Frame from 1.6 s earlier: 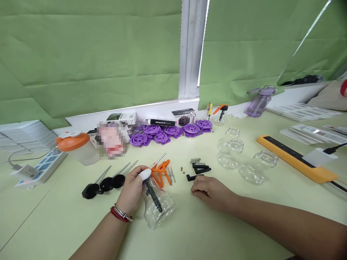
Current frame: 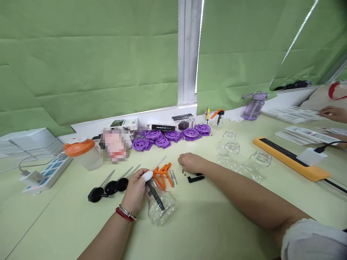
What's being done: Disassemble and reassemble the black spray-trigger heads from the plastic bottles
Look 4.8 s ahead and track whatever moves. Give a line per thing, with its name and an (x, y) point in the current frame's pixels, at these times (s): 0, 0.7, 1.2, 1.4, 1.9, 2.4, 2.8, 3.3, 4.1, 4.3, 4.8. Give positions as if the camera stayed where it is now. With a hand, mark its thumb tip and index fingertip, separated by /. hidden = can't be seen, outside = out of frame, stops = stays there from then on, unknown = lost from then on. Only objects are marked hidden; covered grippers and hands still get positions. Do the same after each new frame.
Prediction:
clear plastic bottle: (161, 204) (164, 197) (172, 192) (181, 187) (186, 202) (186, 201) (245, 191) (245, 172) (225, 157) stops
black sprayer cap with metal spout: (148, 181) (145, 181) (154, 189) (156, 188) (160, 195) (169, 202) (150, 189) (149, 186) (154, 189) (162, 197) (174, 192)
orange trigger lever: (157, 172) (154, 166) (157, 169) (155, 171) (154, 177) (168, 181) (151, 166) (149, 165) (156, 168) (163, 177) (181, 220)
black L-shaped pump tube: (158, 200) (159, 192) (174, 191) (176, 185) (180, 200) (183, 196) (173, 180) (169, 175) (176, 181) (175, 194) (188, 192)
left hand: (153, 173)/(152, 174) (150, 169)/(152, 174) (154, 173)/(153, 185) (155, 177)/(153, 185) (160, 183)/(157, 189) (169, 189)/(164, 196) (150, 177)/(149, 186) (149, 174)/(149, 183) (155, 174)/(154, 185) (163, 180)/(165, 190) (177, 199)/(173, 187)
right hand: (184, 165)/(183, 166) (178, 162)/(177, 167) (188, 214)/(177, 193) (190, 185)/(180, 171) (186, 200)/(176, 187) (190, 208)/(181, 187) (241, 197)/(243, 181) (245, 177)/(251, 164) (212, 180)/(209, 163) (190, 202)/(175, 196) (190, 192)/(187, 193)

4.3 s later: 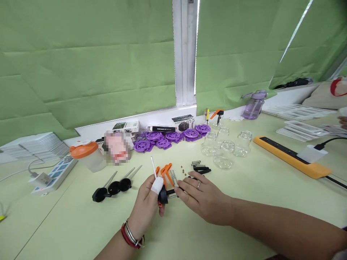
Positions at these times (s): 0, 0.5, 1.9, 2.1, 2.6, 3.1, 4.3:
black sprayer cap with metal spout: (163, 195) (174, 191) (169, 194) stops
orange trigger lever: (163, 176) (180, 217) (180, 213) stops
black L-shaped pump tube: (175, 192) (187, 190) stops
left hand: (163, 178)/(165, 189) (177, 196)/(173, 186) (174, 198)/(173, 202) stops
right hand: (189, 199)/(175, 194) (190, 190)/(187, 192) (182, 192)/(182, 189) stops

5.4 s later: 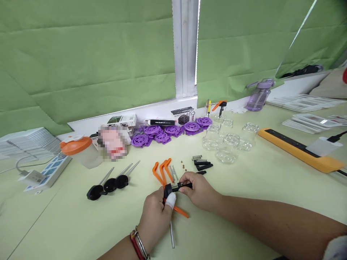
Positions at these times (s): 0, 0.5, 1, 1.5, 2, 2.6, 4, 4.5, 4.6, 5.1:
black sprayer cap with metal spout: (168, 191) (168, 191) (168, 191) (168, 191) (166, 191) (158, 201) (159, 200) (159, 193) (158, 192) (158, 186)
orange trigger lever: (180, 211) (180, 211) (180, 211) (180, 211) (178, 212) (166, 224) (169, 216) (161, 210) (157, 210) (153, 203)
black L-shaped pump tube: (185, 186) (185, 186) (185, 186) (185, 186) (185, 186) (183, 200) (185, 201) stops
thin metal piston pin: hidden hidden hidden hidden hidden (165, 194) (165, 190) (165, 186) (166, 186) (166, 182)
left hand: (173, 194)/(171, 202) (173, 194)/(170, 202) (173, 194)/(171, 201) (174, 193)/(171, 201) (172, 194)/(170, 200) (163, 206)/(156, 210) (159, 211)/(155, 209) (155, 203)/(152, 199) (153, 201)/(152, 197) (155, 190)/(163, 185)
right hand: (182, 189)/(181, 186) (183, 188)/(182, 183) (183, 189)/(181, 183) (183, 189)/(181, 184) (183, 188)/(182, 185) (177, 203)/(173, 191) (177, 192)/(169, 187) (167, 185)/(165, 191) (166, 186)/(162, 189) (165, 189)/(160, 180)

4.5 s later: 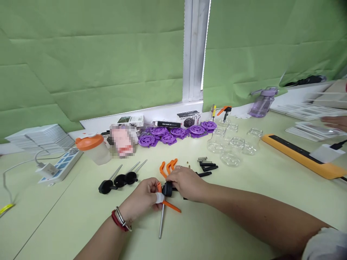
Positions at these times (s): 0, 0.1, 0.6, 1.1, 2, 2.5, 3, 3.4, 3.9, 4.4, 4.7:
black sprayer cap with metal spout: (168, 189) (166, 188) (167, 182) (177, 207) (167, 193) (170, 186) (190, 143) (181, 154) (167, 170) (142, 164) (139, 168)
orange trigger lever: (170, 205) (166, 205) (163, 197) (164, 223) (157, 212) (164, 202) (155, 184) (158, 172) stops
black L-shaped pump tube: (185, 199) (185, 199) (185, 199) (185, 199) (185, 199) (185, 199) (185, 199) (185, 199) (185, 199) (190, 193) (192, 191)
thin metal piston pin: (174, 183) (174, 182) (175, 179) (177, 195) (184, 175) hidden hidden hidden hidden hidden hidden
left hand: (164, 198)/(161, 194) (162, 196)/(161, 192) (165, 185)/(172, 181) (180, 218)/(177, 216) (172, 203)/(171, 200) (172, 195)/(173, 189) (159, 174)/(157, 181) (163, 177)/(158, 169) (163, 183)/(160, 161) (141, 172)/(142, 159) (144, 178)/(143, 168)
right hand: (174, 183)/(173, 188) (173, 183)/(170, 186) (174, 185)/(168, 177) (169, 190)/(175, 193) (191, 174)/(189, 178) (176, 191)/(183, 197) (192, 150)/(195, 154) (187, 156)/(189, 160) (176, 171)/(178, 178) (195, 196)/(198, 194) (199, 193)/(198, 192)

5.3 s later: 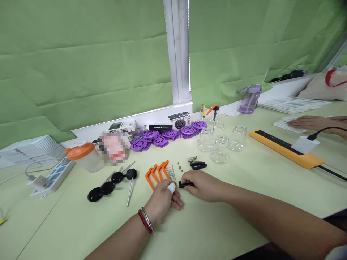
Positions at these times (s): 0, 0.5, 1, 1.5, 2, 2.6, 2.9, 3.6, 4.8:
black L-shaped pump tube: (186, 184) (184, 183) (189, 181) (191, 181) (191, 174) (190, 166) stops
small metal spring: hidden hidden hidden (173, 191) (173, 190) (190, 159) (191, 159) hidden hidden
left hand: (177, 185)/(179, 189) (179, 184)/(181, 184) (175, 184)/(177, 183) (171, 192)/(173, 188) (170, 195)/(171, 193) (171, 195)/(172, 193) (171, 194)/(172, 193) (172, 193)/(172, 192) (185, 149)/(186, 147)
right hand: (188, 187)/(185, 187) (187, 187)/(183, 185) (189, 183)/(189, 183) (195, 182)/(193, 183) (176, 190)/(179, 196) (195, 157)/(192, 162) (196, 160)/(193, 164) (185, 172)/(186, 157) (194, 152)/(190, 144)

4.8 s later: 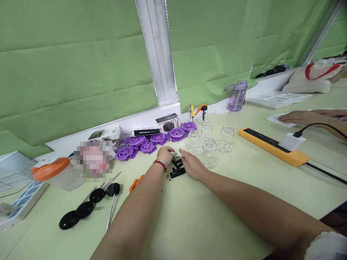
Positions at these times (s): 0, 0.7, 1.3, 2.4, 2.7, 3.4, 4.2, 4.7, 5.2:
black sprayer cap with metal spout: (113, 190) (113, 190) (113, 190) (116, 189) (117, 189) (119, 179) (117, 178) (128, 184) (124, 187)
left hand: (174, 155)/(175, 152) (148, 182)/(149, 167) (160, 190)/(159, 174) (129, 196)/(124, 174) (127, 200)/(124, 181) (130, 187)/(129, 174) (116, 176)/(121, 165) (128, 178)/(130, 175) (132, 180)/(125, 182)
right hand: (183, 159)/(178, 150) (170, 175)/(165, 166) (157, 187)/(156, 172) (152, 204)/(150, 181) (150, 222)/(145, 196) (149, 210)/(146, 189) (168, 170)/(168, 176) (170, 172)/(169, 174) (157, 195)/(158, 200)

